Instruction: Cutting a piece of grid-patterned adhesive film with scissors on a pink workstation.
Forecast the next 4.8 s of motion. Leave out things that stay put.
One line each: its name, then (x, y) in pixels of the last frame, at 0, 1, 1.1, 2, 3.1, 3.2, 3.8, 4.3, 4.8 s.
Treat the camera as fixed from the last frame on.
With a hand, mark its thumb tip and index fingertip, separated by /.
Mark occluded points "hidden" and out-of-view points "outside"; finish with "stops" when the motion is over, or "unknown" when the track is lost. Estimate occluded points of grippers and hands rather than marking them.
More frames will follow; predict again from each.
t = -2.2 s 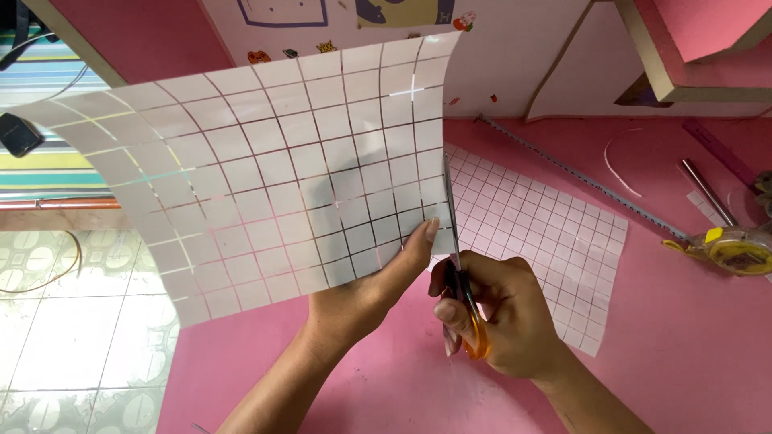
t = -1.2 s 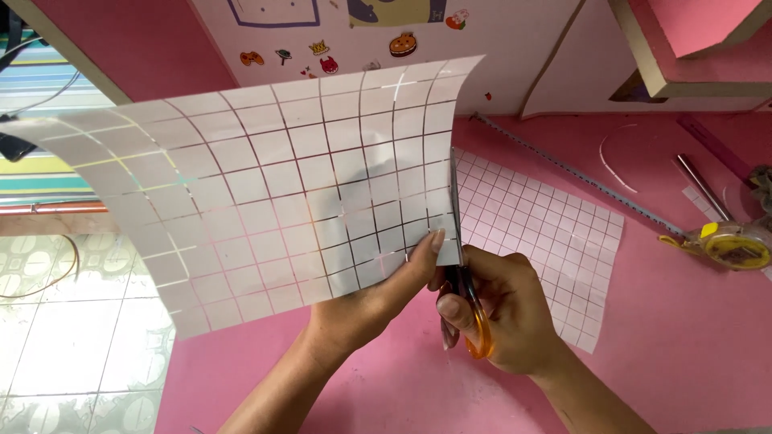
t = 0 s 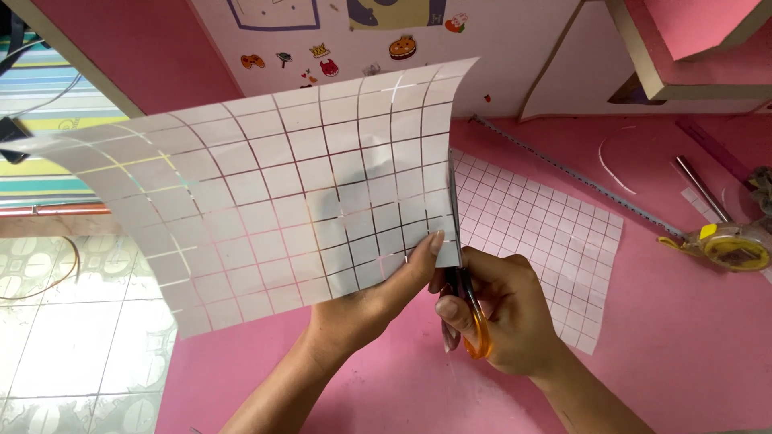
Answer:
left hand: (443, 236)/(429, 276) (443, 237)/(431, 279) (443, 237)/(429, 279) (445, 239)/(425, 276) (446, 240)/(412, 273) stops

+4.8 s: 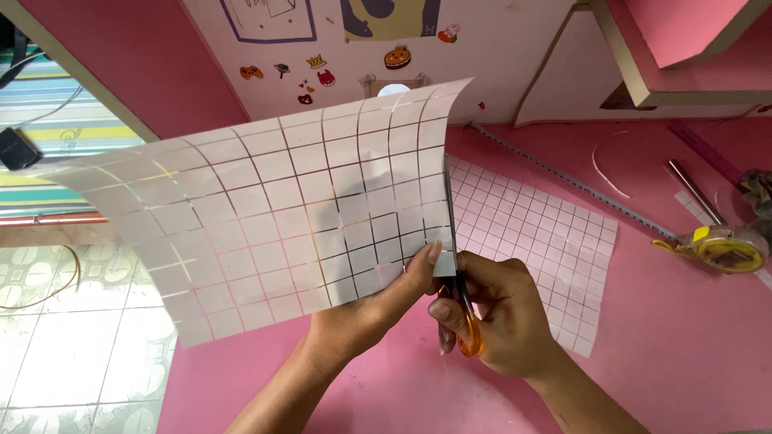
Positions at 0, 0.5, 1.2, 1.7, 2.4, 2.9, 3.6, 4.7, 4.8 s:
glossy grid-patterned adhesive film: (287, 211) (299, 218) (301, 217) (301, 218) (356, 209) (409, 262) (388, 317) (387, 341) (388, 341)
orange-handled scissors: (458, 281) (466, 277) (467, 278) (468, 278) (489, 270) (484, 303) (495, 301) (487, 316) (487, 315)
left hand: (437, 245)/(401, 278) (442, 253)/(423, 263) (443, 254)/(429, 260) (444, 256)/(425, 260) (444, 302)/(444, 281) (367, 263)/(346, 124) (410, 259)/(399, 261) (411, 293)/(400, 287) (411, 294)/(396, 296)
right hand: (430, 307)/(435, 301) (438, 301)/(440, 299) (440, 301)/(440, 296) (438, 300)/(440, 299) (462, 288)/(456, 292) (497, 372)/(483, 347) (493, 347)/(505, 336) (481, 356)/(470, 332) (480, 352)/(468, 331)

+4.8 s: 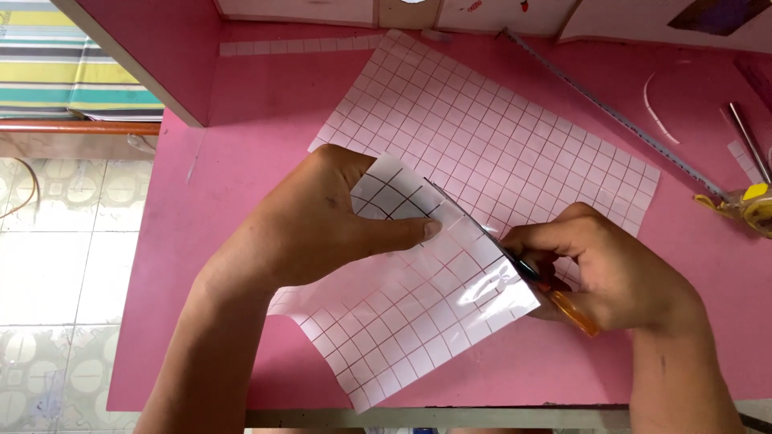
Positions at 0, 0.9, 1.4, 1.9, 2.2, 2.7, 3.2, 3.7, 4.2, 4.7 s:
left hand: (432, 230)/(412, 232) (439, 227)/(427, 231) stops

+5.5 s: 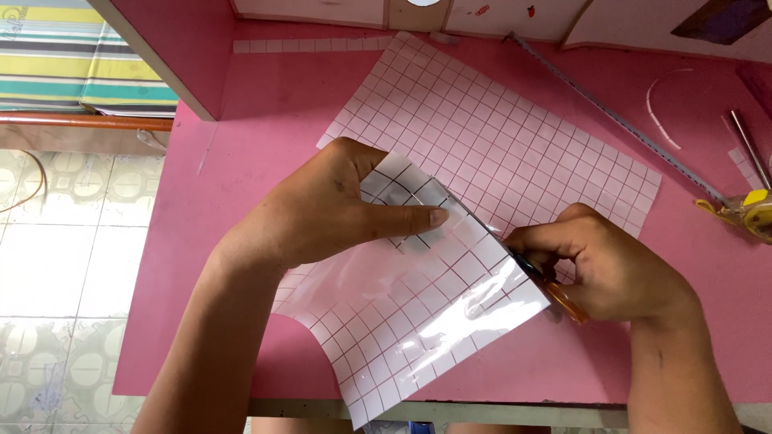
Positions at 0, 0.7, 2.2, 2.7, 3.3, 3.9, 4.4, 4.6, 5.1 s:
right hand: (526, 259)/(496, 274) (540, 267)/(497, 277) (538, 261)/(497, 274) (536, 261)/(496, 275) (543, 264)/(500, 281) (550, 266)/(497, 279) (530, 276)/(492, 282) (531, 270)/(494, 278) (507, 291)/(498, 292)

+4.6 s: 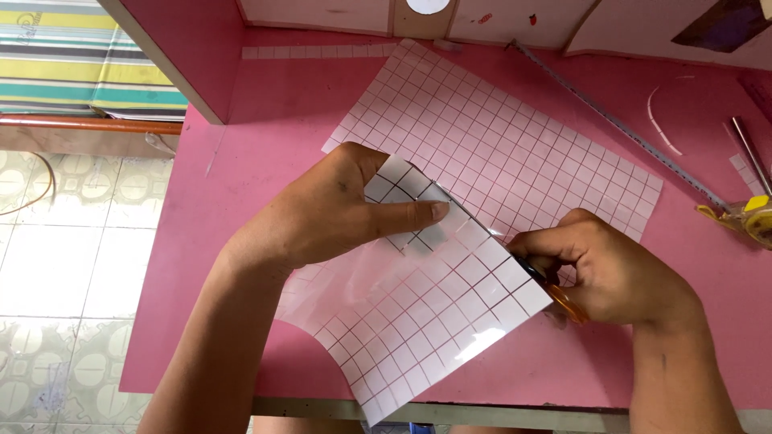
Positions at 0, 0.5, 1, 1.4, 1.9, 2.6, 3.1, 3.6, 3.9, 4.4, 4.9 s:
left hand: (443, 209)/(415, 219) (442, 219)/(427, 223) (445, 222)/(432, 228) (445, 221)/(437, 227) (444, 221)/(430, 229) (444, 221)/(437, 226) (445, 220)/(437, 226) (445, 220)/(435, 226) (447, 221)/(434, 228) (446, 220)/(438, 228) (444, 210)/(412, 229)
right hand: (532, 272)/(495, 280) (508, 292)/(498, 293) (510, 293)/(491, 282) (506, 296)/(486, 279) (520, 277)/(490, 280) (517, 283)/(487, 276) (509, 287)/(492, 282) (524, 270)/(488, 275) (520, 272)/(492, 275) (527, 269)/(493, 277) (530, 271)/(504, 282)

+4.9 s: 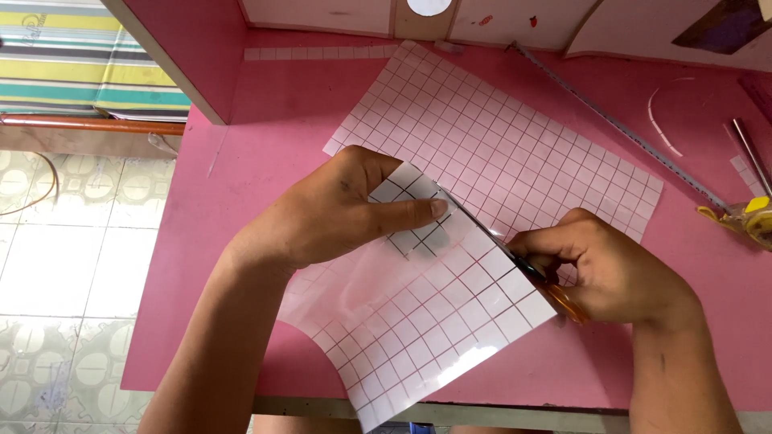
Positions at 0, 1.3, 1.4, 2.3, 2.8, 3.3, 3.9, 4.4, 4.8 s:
left hand: (443, 209)/(411, 227) (448, 216)/(433, 236) (448, 217)/(427, 238) (448, 214)/(418, 236) (449, 216)/(413, 236) (450, 215)/(380, 223) (448, 215)/(409, 232) (445, 199)/(383, 217) (449, 205)/(397, 228)
right hand: (528, 270)/(502, 282) (523, 271)/(489, 271) (524, 272)/(492, 275) (556, 275)/(492, 275) (565, 275)/(494, 276) (536, 270)/(497, 276) (540, 266)/(489, 268) (534, 270)/(495, 277) (555, 276)/(494, 278)

